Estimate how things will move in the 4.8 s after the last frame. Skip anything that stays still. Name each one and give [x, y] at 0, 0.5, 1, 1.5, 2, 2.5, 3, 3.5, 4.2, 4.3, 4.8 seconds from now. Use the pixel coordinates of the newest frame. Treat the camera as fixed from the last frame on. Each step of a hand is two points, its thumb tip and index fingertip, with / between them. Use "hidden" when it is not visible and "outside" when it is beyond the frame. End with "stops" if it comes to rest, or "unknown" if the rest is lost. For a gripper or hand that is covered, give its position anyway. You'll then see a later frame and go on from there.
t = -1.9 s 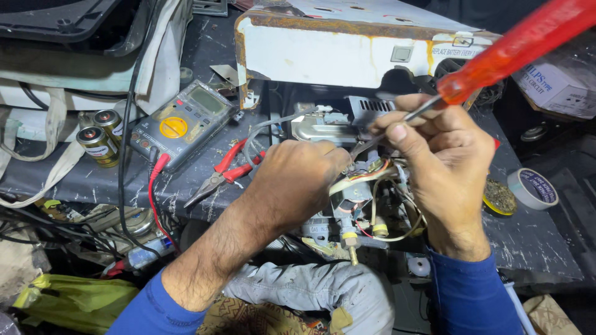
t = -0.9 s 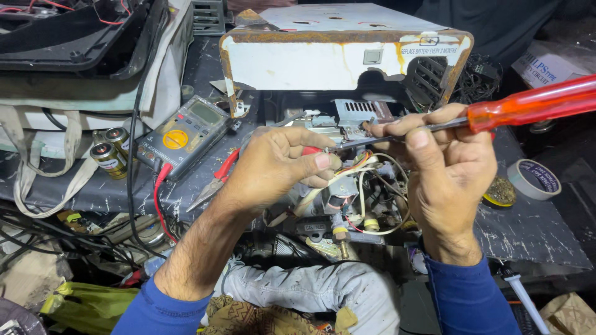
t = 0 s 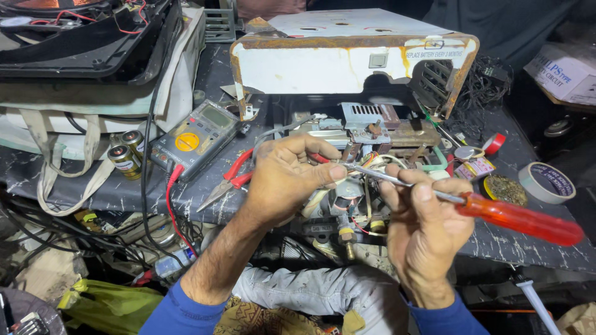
red-handled screwdriver: [477, 206] [491, 180] [484, 166] [387, 155] [378, 142] [395, 150] [389, 163] [388, 161] [487, 150] [495, 161] [504, 166]
multicolored wire harness with white connector: [326, 189] [326, 189] [326, 189] [326, 189] [343, 170] [348, 178] [348, 176] [354, 175] [346, 174] [346, 174] [380, 174]
left hand: [341, 171]/[338, 156] [333, 164]/[337, 152] [300, 167]/[302, 160] [319, 151]/[319, 144] [338, 167]/[335, 160] [345, 159]/[340, 156] [345, 163]/[342, 154] [353, 158]/[354, 150] [221, 164]/[227, 156] [225, 154]/[228, 142] [355, 177]/[381, 145]
right hand: [426, 183]/[438, 175] [454, 170]/[453, 165] [439, 170]/[443, 163] [365, 176]/[368, 162] [351, 168]/[349, 152] [351, 168]/[357, 157] [353, 167]/[361, 152] [362, 165]/[363, 149] [438, 147]/[428, 138] [442, 165]/[441, 144] [494, 192]/[514, 165]

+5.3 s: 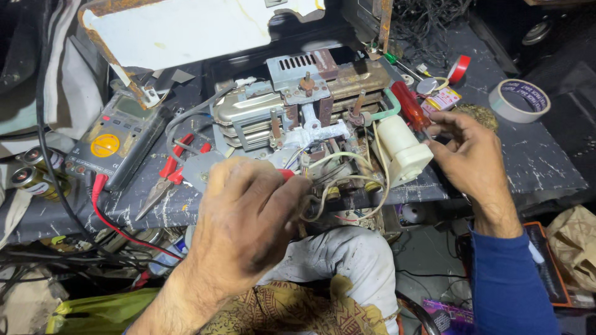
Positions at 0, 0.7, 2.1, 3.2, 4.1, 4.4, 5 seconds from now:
red-handled screwdriver: [418, 121] [401, 104] [401, 104] [401, 104] hidden hidden hidden
multicolored wire harness with white connector: [312, 177] [300, 186] [324, 182] [327, 184] [324, 184] [324, 199] [311, 203]
left hand: [291, 223]/[306, 190] [305, 247]/[312, 215] [328, 168]/[328, 152] [317, 172]/[317, 160] [302, 185]/[318, 146] [308, 225]/[317, 199] [321, 269]/[333, 237]
right hand: [429, 146]/[434, 117] [343, 161]/[345, 154] [342, 169]/[345, 172] [340, 174]/[336, 170] [376, 182]/[378, 167] [343, 231]/[349, 224] [337, 223]/[332, 215]

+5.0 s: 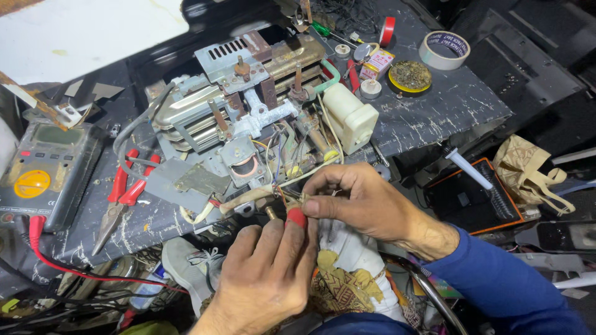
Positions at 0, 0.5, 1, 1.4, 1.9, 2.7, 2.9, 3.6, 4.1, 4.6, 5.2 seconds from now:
multicolored wire harness with white connector: [281, 193] [306, 192] [309, 192] [307, 182] [310, 194] [307, 190] [304, 191] [294, 222] [264, 222] [300, 216] [304, 210]
left hand: [306, 253]/[309, 218] [293, 194]/[297, 185] [308, 194]/[305, 178] [309, 185]/[300, 171] [306, 202]/[294, 197] [311, 194]/[293, 194] [310, 199]/[290, 197] [290, 166]/[284, 121] [264, 194]/[265, 160] [277, 231]/[282, 183] [278, 242]/[286, 177]
right hand: [310, 205]/[305, 199] [322, 190]/[314, 178] [328, 189]/[322, 181] [321, 178]/[320, 166] [325, 197]/[326, 186] [318, 195]/[314, 185] [310, 194]/[308, 181] [324, 270]/[329, 252] [308, 303]/[281, 251] [357, 299]/[328, 230] [312, 155]/[298, 129]

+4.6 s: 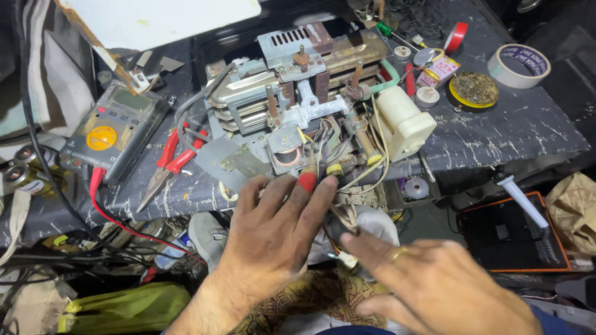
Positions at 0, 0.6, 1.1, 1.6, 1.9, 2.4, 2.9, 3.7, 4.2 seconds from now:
multicolored wire harness with white connector: [333, 212] [337, 206] [339, 206] [330, 179] stops
left hand: [303, 222]/[319, 176] [302, 233]/[322, 171] [314, 243]/[344, 208] [301, 248]/[318, 237] [284, 209]/[276, 183] [280, 189]/[277, 170] [329, 244]/[333, 230] [191, 246]/[182, 243] [195, 244]/[187, 244]
right hand: [370, 306]/[353, 231] [351, 154]/[343, 126] [357, 163]/[351, 141] [350, 141]/[337, 116] [345, 138]/[336, 126] [335, 124]/[327, 112] [360, 143]/[354, 138] [327, 151]/[339, 139] [361, 88]/[359, 123]

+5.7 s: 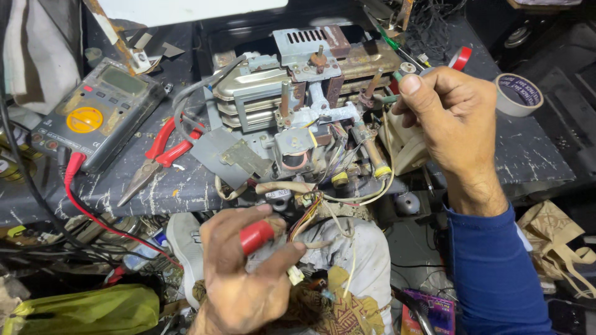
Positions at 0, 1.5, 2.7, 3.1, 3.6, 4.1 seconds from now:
multicolored wire harness with white connector: [309, 212] [335, 194] [300, 194] [316, 195] [328, 199] [328, 199]
left hand: [284, 254]/[296, 243] [301, 197]/[330, 166] [289, 259]/[304, 237] [332, 259]/[317, 224] [310, 250]/[303, 241] [368, 215]/[363, 172]
right hand: [409, 81]/[406, 103] [356, 207]/[354, 182] [363, 199]/[358, 184] [396, 175]/[422, 151] [387, 142]/[433, 113] [372, 139]/[413, 121]

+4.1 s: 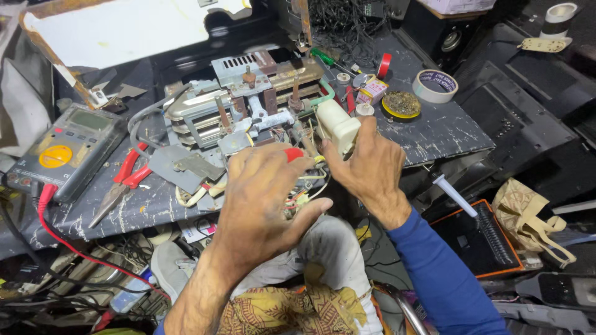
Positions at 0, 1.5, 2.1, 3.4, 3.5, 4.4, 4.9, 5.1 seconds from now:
multicolored wire harness with white connector: [303, 184] [283, 182] [274, 184] stops
cream lead wire with red and blue tip: [321, 160] [321, 160] [339, 171] [347, 170] [348, 167] [347, 176] [322, 180] [317, 186]
left hand: [321, 204]/[308, 165] [338, 234]/[326, 192] [377, 229]/[366, 233] [365, 240]/[356, 237] [362, 241]/[356, 237] [359, 255]/[357, 252] [291, 251]/[290, 246] [295, 261]/[292, 258]
right hand: [327, 142]/[359, 121] [340, 142]/[359, 126] [397, 115]/[375, 124] [384, 125]/[381, 125] [382, 126]/[379, 126] [373, 133]/[370, 130] [393, 116]/[390, 111] [395, 102]/[392, 100]

